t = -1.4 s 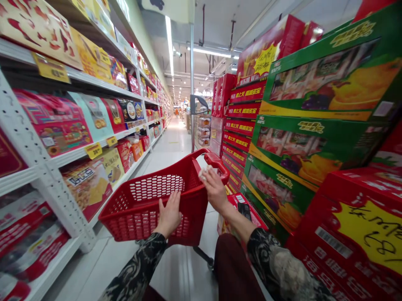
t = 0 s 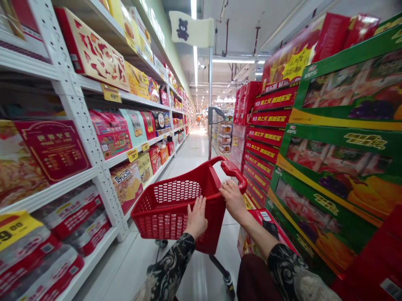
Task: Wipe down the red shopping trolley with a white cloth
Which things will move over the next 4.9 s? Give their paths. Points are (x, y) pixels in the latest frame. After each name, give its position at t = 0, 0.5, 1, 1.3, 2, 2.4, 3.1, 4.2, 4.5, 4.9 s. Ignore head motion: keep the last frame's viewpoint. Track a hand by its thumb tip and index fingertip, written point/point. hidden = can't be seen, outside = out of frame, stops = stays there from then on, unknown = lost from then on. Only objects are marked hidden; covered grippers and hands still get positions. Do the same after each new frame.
white cloth: (225, 184) (218, 184) (220, 184) (210, 185) (213, 183) (197, 193) (203, 184) (168, 206) (186, 199) (180, 196)
left hand: (202, 221)/(204, 198) (200, 221)/(202, 198) (188, 223)/(188, 202) (184, 223)/(184, 203) (180, 224)/(183, 203) (182, 223)/(184, 203) (181, 223)/(182, 203) (167, 213)/(172, 202) (182, 209)/(186, 196) (175, 205)/(180, 194)
right hand: (227, 193)/(219, 189) (218, 193)/(213, 189) (218, 195)/(211, 189) (213, 195)/(206, 190) (215, 194)/(208, 187) (201, 203)/(193, 199) (204, 195)/(198, 188) (206, 200)/(202, 196) stops

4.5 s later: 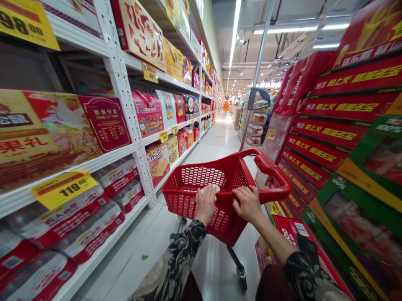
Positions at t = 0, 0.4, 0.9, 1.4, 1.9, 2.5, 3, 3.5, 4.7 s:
red shopping trolley: (219, 194) (218, 194) (220, 195) (220, 192) (221, 188) (215, 186) (220, 188) (222, 191) (224, 191)
white cloth: (214, 190) (207, 186) (206, 189) (211, 189) (213, 187) (204, 187) (211, 191) (201, 194) (229, 187)
left hand: (209, 199)/(214, 187) (202, 193)/(207, 183) (205, 203)/(208, 188) (204, 195)/(210, 186) (207, 194)/(211, 186) (199, 192)/(204, 185) (205, 198)/(211, 190) (194, 203)/(200, 193) (228, 202)/(225, 185)
right hand: (236, 198)/(232, 192) (238, 199)/(234, 193) (240, 199)/(236, 193) (235, 196)/(233, 193) (226, 196)/(228, 194) (232, 192)/(229, 186) (242, 192)/(240, 182) (246, 193)/(243, 181) (230, 200)/(228, 189)

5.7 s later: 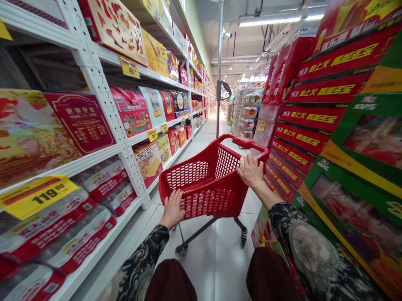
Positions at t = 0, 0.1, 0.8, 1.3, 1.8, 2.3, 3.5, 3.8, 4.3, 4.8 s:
white cloth: (244, 161) (243, 164) (222, 175) (193, 211) (211, 203) (197, 215) (187, 203) (203, 199) (199, 209) (208, 195)
left hand: (180, 211)/(182, 193) (181, 211)/(183, 193) (187, 210)/(191, 193) (185, 208)/(193, 194) (197, 205)/(200, 200) (202, 208)/(198, 202) (179, 203)/(187, 192) (180, 203)/(188, 192) (188, 209)/(193, 191) (196, 207)/(201, 189)
right hand: (240, 167)/(244, 157) (243, 170)/(245, 158) (224, 183)/(219, 174) (198, 217)/(193, 209) (213, 208)/(214, 199) (200, 222)/(199, 213) (189, 218)/(183, 211) (207, 210)/(201, 202) (206, 217)/(198, 210) (209, 209)/(203, 201)

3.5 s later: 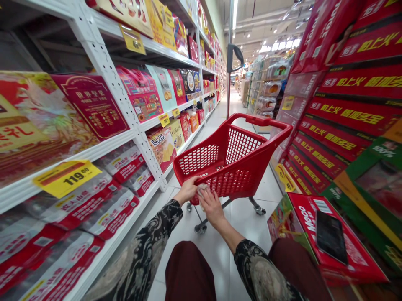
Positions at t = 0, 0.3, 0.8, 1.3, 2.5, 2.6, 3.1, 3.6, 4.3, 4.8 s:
white cloth: (202, 190) (219, 187) (215, 197) (224, 182) (245, 170) (243, 176) (262, 157) (285, 146) (270, 143) (249, 156)
left hand: (194, 189)/(202, 178) (195, 190)/(203, 179) (203, 197)/(209, 178) (212, 195)/(217, 176) (237, 186)/(238, 167) (237, 187)/(238, 168) (245, 183)/(247, 165) (244, 182)/(244, 163) (229, 190)/(230, 170) (213, 198)/(211, 177)
right hand: (204, 204)/(198, 197) (224, 199)/(217, 190) (222, 205)/(214, 198) (226, 197)/(219, 189) (248, 182)/(242, 171) (246, 188)/(239, 178) (265, 171)/(260, 158) (285, 158)/(283, 144) (275, 154)/(267, 141) (252, 169)/(242, 159)

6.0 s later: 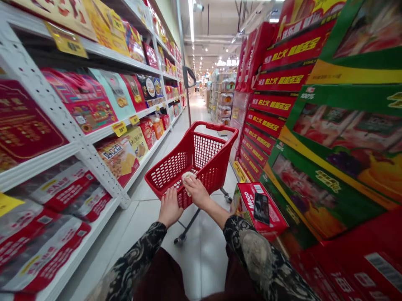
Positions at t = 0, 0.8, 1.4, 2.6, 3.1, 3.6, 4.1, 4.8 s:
white cloth: (188, 178) (199, 173) (207, 182) (208, 183) (200, 199) (196, 190) (208, 188) (192, 188)
left hand: (178, 208)/(175, 189) (189, 207)/(190, 187) (185, 201)/(190, 184) (181, 203)/(186, 184) (185, 203)/(186, 185) (178, 203)/(179, 185) (187, 202)/(190, 184) (177, 201)/(183, 184)
right hand: (190, 189)/(183, 183) (197, 183)/(191, 179) (205, 194)/(199, 186) (211, 197)/(208, 185) (203, 210)/(196, 204) (200, 203)/(192, 196) (209, 202)/(202, 194) (194, 202)/(187, 194)

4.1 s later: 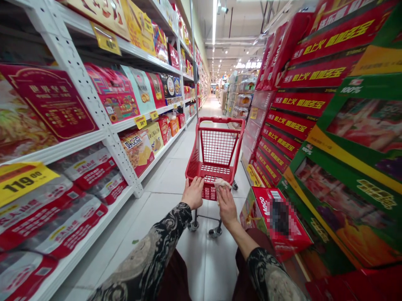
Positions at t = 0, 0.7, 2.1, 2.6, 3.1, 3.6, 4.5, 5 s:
white cloth: (222, 186) (205, 182) (211, 200) (220, 193) (222, 192) (239, 178) (228, 181) (219, 183)
left hand: (199, 197)/(204, 179) (189, 194)/(197, 178) (195, 199)/(204, 182) (206, 202)/(215, 185) (203, 201)/(211, 184) (207, 203)/(215, 185) (190, 198)/(197, 181) (191, 200)/(198, 182)
right hand: (221, 200)/(216, 191) (207, 198)/(200, 188) (214, 210)/(206, 202) (224, 208)/(216, 198) (230, 206)/(221, 196) (244, 194)/(237, 180) (232, 193)/(225, 182) (226, 195)/(218, 185)

